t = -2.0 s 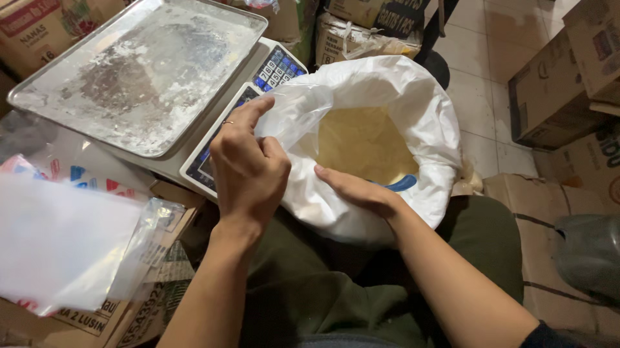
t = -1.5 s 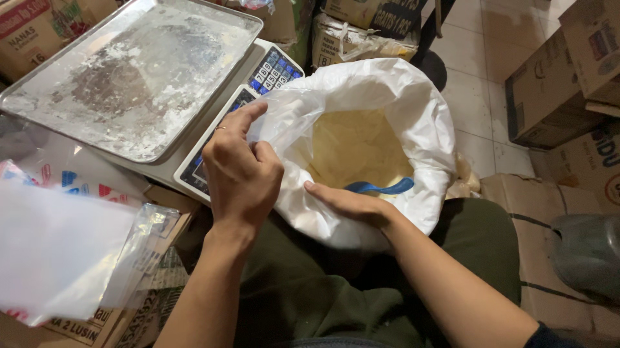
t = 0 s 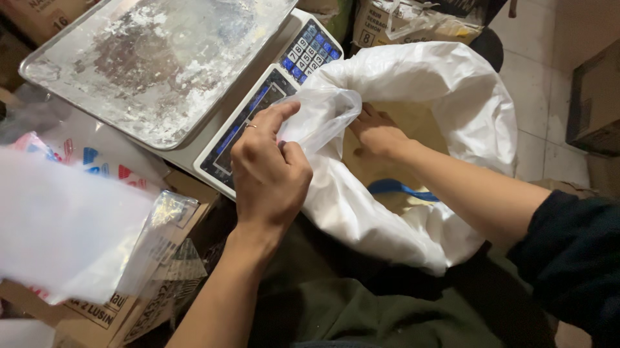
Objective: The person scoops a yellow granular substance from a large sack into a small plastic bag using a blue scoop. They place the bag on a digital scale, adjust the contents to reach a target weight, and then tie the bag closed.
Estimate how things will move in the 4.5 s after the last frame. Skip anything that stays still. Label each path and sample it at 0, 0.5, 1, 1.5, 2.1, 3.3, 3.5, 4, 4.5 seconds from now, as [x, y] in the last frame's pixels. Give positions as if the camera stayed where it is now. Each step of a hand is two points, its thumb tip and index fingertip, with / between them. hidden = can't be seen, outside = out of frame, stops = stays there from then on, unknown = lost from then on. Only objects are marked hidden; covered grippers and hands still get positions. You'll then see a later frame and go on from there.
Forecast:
clear plastic cup: [356, 130] [362, 128] [371, 130] [371, 128] [368, 130] [357, 152] [355, 157] [358, 166] [362, 166]
left hand: [282, 144]/[292, 103] [282, 144]/[292, 103] [283, 142]/[293, 100] [284, 139]/[294, 100] [283, 143]/[293, 101] [297, 136]/[302, 104] [297, 136]/[302, 102] [297, 135]/[300, 102] [299, 121]/[296, 102]
right hand: [358, 158]/[344, 116] [382, 158]/[354, 113] [368, 164]/[365, 110] [357, 150]/[364, 109] [363, 156]/[366, 110] [360, 176]/[353, 139] [356, 182]/[351, 154] [367, 193]/[373, 184] [373, 177]/[354, 156]

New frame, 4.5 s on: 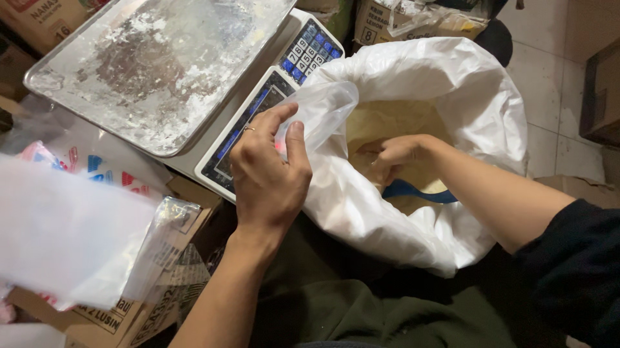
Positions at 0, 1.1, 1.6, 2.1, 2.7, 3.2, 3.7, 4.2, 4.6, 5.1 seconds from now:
small clear plastic bag: [319, 113] [323, 113] [329, 112] [329, 112] [326, 113] [327, 110] [329, 117] [339, 121] [370, 116] [395, 132]
clear plastic cup: [364, 165] [370, 131] [363, 156] [366, 166] [377, 164] [379, 153] [388, 126] [416, 107] [458, 85] [492, 73]
left hand: [295, 123]/[291, 104] [300, 121]/[296, 103] [306, 123]/[301, 104] [305, 122]/[301, 102] [302, 124]/[297, 101] [311, 124]/[300, 99] [320, 142]/[309, 100] [320, 141]/[317, 99] [352, 117]/[348, 115] [406, 109]/[400, 85]
right hand: [376, 176]/[356, 155] [375, 147]/[374, 108] [368, 182]/[352, 155] [376, 179]/[362, 156] [401, 153]/[374, 146] [410, 142]/[390, 134] [419, 120]/[414, 126] [462, 111]/[445, 93] [522, 82]/[498, 65] [551, 36]/[541, 32]

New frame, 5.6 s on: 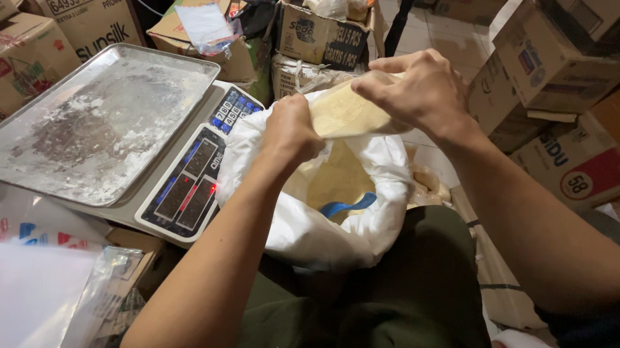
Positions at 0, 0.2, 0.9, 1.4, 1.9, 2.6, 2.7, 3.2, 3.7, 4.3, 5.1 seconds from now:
small clear plastic bag: [306, 164] [307, 165] [312, 164] [316, 167] [319, 167] [320, 165] [320, 165] [320, 165] [322, 167] [316, 154] [296, 146]
clear plastic cup: [356, 108] [358, 110] [359, 102] [357, 101] [358, 100] [358, 94] [357, 93] [350, 92] [364, 86] [390, 89] [332, 166]
left hand: [315, 138]/[305, 121] [315, 140]/[310, 127] [327, 144]/[320, 116] [325, 143]/[318, 114] [325, 142]/[319, 117] [327, 135]/[316, 107] [327, 134]/[313, 104] [332, 137]/[316, 107] [331, 139]/[314, 102] [308, 126]/[303, 94] [279, 122]/[276, 92]
right hand: [360, 87]/[378, 70] [354, 94]/[375, 70] [340, 87]/[375, 52] [336, 89]/[370, 50] [334, 82]/[368, 46] [327, 77]/[363, 37] [324, 77]/[361, 35] [318, 80]/[353, 30] [353, 71]/[380, 31] [385, 75]/[415, 41] [321, 189]/[326, 138]

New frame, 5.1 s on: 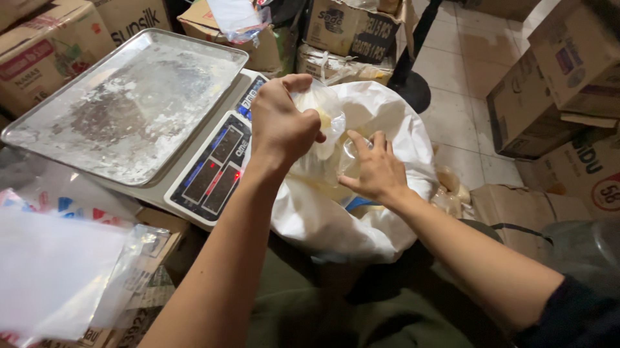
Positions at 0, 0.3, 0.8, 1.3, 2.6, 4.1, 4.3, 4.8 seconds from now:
small clear plastic bag: [323, 137] [319, 141] [322, 144] [324, 146] [337, 143] [114, 49] [104, 44] [100, 55]
clear plastic cup: [355, 159] [345, 174] [339, 185] hidden hidden hidden hidden hidden
left hand: [308, 112]/[306, 82] [307, 118]/[306, 88] [305, 126]/[307, 94] [307, 128]/[309, 99] [327, 120]/[324, 134] outside outside outside
right hand: [342, 182]/[351, 132] [334, 195]/[341, 150] [332, 204]/[341, 163] [357, 110]/[353, 118] [355, 77]/[357, 63] outside outside outside

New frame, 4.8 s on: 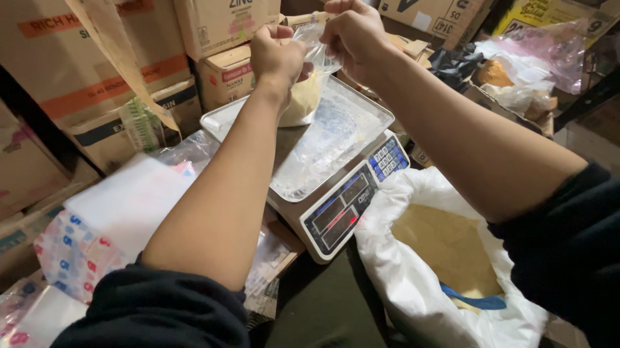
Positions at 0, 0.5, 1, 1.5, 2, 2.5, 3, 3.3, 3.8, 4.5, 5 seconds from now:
small clear plastic bag: [302, 91] [308, 130] [304, 139] [303, 133] [296, 118] [295, 123] [293, 124] [288, 125] [288, 128] [292, 132] [292, 132]
left hand: [301, 47]/[287, 33] [306, 103]/[294, 91] [305, 127]/[297, 116] [302, 126]/[296, 120] [297, 113]/[291, 110] [301, 131]/[292, 124] [295, 145]/[298, 143] [305, 149]/[306, 130] [301, 159]/[303, 144] [356, 194]/[364, 176] [463, 282]/[460, 266]
right hand: [327, 30]/[329, 7] [321, 92]/[322, 71] [319, 133]/[317, 114] [314, 137]/[314, 122] [310, 125]/[312, 111] [331, 141]/[331, 125] [334, 149]/[326, 138] [333, 165]/[324, 133] [442, 182]/[438, 168] [455, 276]/[456, 253] [450, 296]/[446, 287]

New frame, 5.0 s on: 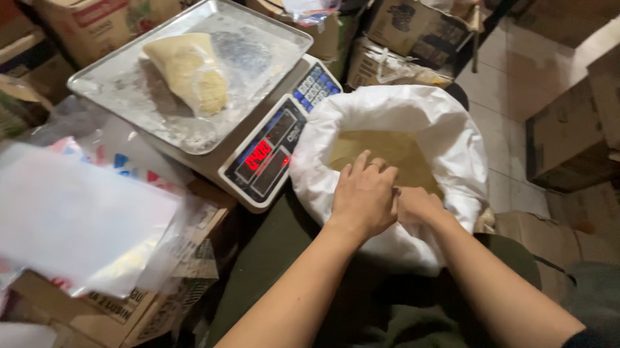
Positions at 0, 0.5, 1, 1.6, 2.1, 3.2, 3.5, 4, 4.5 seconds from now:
blue plastic scoop: [401, 207] [397, 206] [388, 193] [380, 198] [381, 200] [388, 166] [399, 154] [383, 114] [295, 101]
left hand: [395, 193]/[392, 178] [394, 202]/[380, 199] [386, 208]/[374, 208] [381, 212]/[369, 210] [380, 212]/[370, 209] [355, 168]/[355, 167] [355, 157]/[357, 156] [307, 118]/[307, 110] [227, 110]/[229, 106]
right hand: [394, 208]/[391, 201] [400, 211]/[404, 208] [403, 204]/[403, 202] [379, 210]/[388, 206] [372, 208]/[370, 206] [401, 175]/[396, 180] [415, 166]/[409, 170] [411, 123]/[404, 130] [333, 103]/[333, 113]

